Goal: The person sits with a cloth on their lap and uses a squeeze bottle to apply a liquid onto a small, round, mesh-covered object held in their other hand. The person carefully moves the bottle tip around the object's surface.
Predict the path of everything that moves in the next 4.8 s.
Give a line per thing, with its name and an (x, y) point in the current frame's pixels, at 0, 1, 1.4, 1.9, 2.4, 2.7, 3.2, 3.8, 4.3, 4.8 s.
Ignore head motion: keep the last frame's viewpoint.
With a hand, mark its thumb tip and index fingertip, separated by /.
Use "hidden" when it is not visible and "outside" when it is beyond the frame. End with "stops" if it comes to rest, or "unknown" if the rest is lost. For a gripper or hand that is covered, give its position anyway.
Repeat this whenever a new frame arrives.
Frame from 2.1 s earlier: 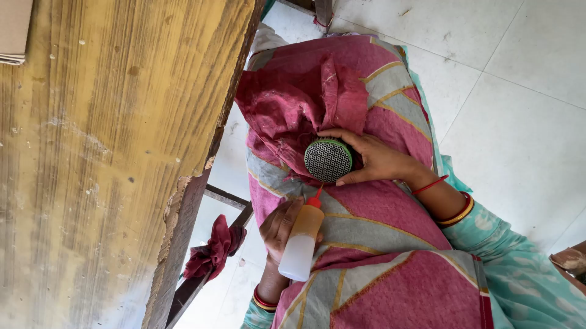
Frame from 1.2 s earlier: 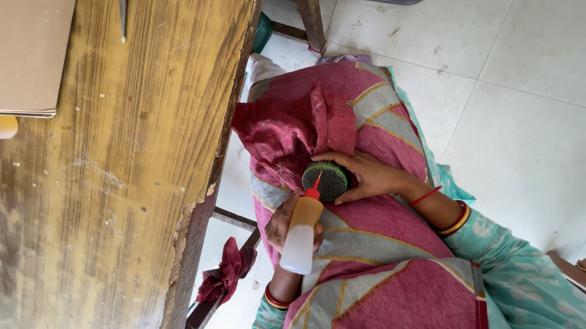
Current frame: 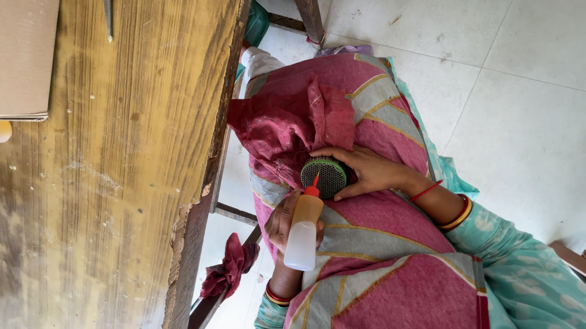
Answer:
squeeze bottle with red nozzle: (304, 230) (302, 231) (302, 233) (301, 234) (302, 235) (302, 235) (302, 237) (301, 240) stops
left hand: (321, 215)/(297, 193) (320, 216)/(294, 193) (319, 217)/(293, 194) (319, 218)/(293, 196) (320, 221)/(294, 197) (320, 220)/(294, 198) (317, 220)/(296, 202) (319, 228)/(294, 202) stops

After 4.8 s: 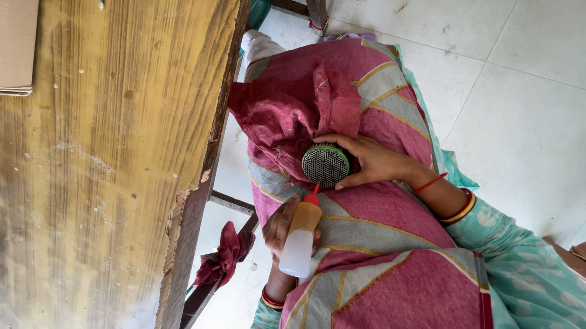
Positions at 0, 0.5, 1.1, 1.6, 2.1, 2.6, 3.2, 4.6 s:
squeeze bottle with red nozzle: (301, 238) (301, 238) (301, 238) (301, 239) (301, 240) (298, 222) (305, 217) (305, 219)
left hand: (321, 226)/(294, 198) (322, 227)/(294, 200) (319, 224)/(294, 200) (319, 226)/(295, 203) (320, 229)/(295, 202) (320, 212)/(296, 186) (322, 202)/(297, 179) (322, 203)/(296, 181)

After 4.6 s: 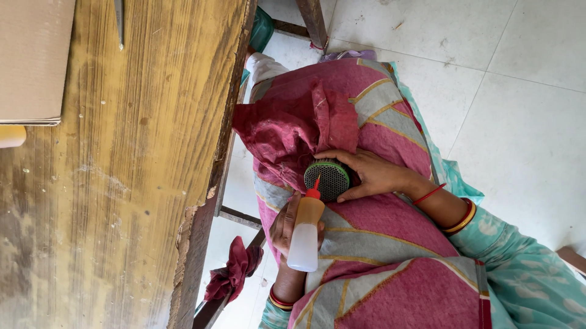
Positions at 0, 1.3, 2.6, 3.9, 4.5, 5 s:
left hand: (322, 216)/(298, 196) (322, 219)/(295, 196) (326, 225)/(298, 199) (332, 219)/(303, 196) (325, 228)/(297, 204) (326, 225)/(297, 201)

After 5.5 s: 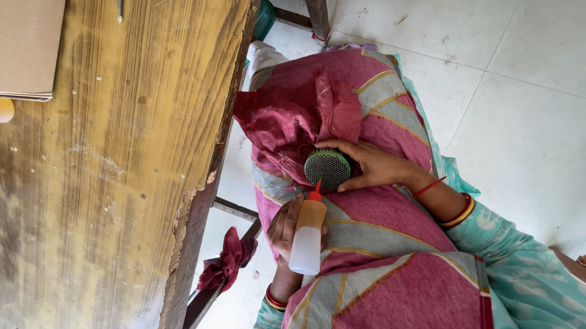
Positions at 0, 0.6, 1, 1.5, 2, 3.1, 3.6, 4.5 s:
squeeze bottle with red nozzle: (309, 235) (309, 233) (307, 236) (307, 233) (307, 233) (305, 238) (304, 240) (302, 218)
left hand: (324, 219)/(298, 197) (327, 217)/(298, 196) (325, 221)/(298, 198) (324, 218)/(299, 197) (323, 219)/(297, 198) (324, 225)/(298, 200) (324, 228)/(297, 203) (321, 204)/(294, 180)

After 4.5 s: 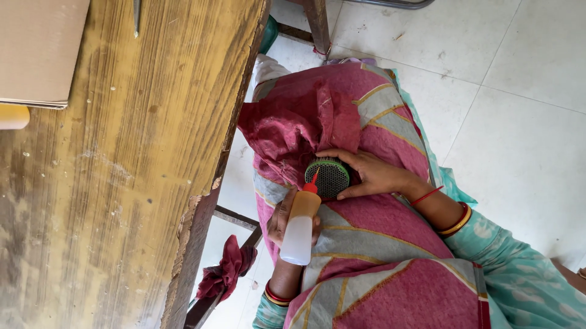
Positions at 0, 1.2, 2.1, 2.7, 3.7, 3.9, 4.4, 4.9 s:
left hand: (320, 212)/(293, 189) (323, 213)/(304, 197) (321, 214)/(298, 194) (321, 216)/(296, 194) (322, 220)/(299, 200) (319, 219)/(297, 200) (320, 218)/(303, 203) (319, 218)/(297, 200)

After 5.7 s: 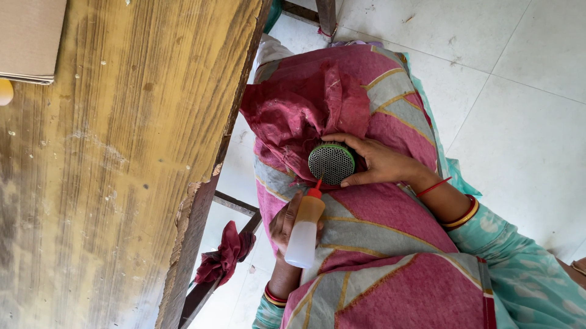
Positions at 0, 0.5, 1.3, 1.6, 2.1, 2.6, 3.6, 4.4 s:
squeeze bottle with red nozzle: (305, 230) (304, 231) (304, 233) (303, 236) (307, 237) (311, 234) (303, 216) (304, 218)
left hand: (324, 217)/(299, 195) (322, 217)/(298, 196) (324, 222)/(299, 198) (322, 224)/(297, 200) (329, 228)/(303, 199) (331, 225)/(305, 199) (321, 201)/(298, 181) (322, 203)/(296, 180)

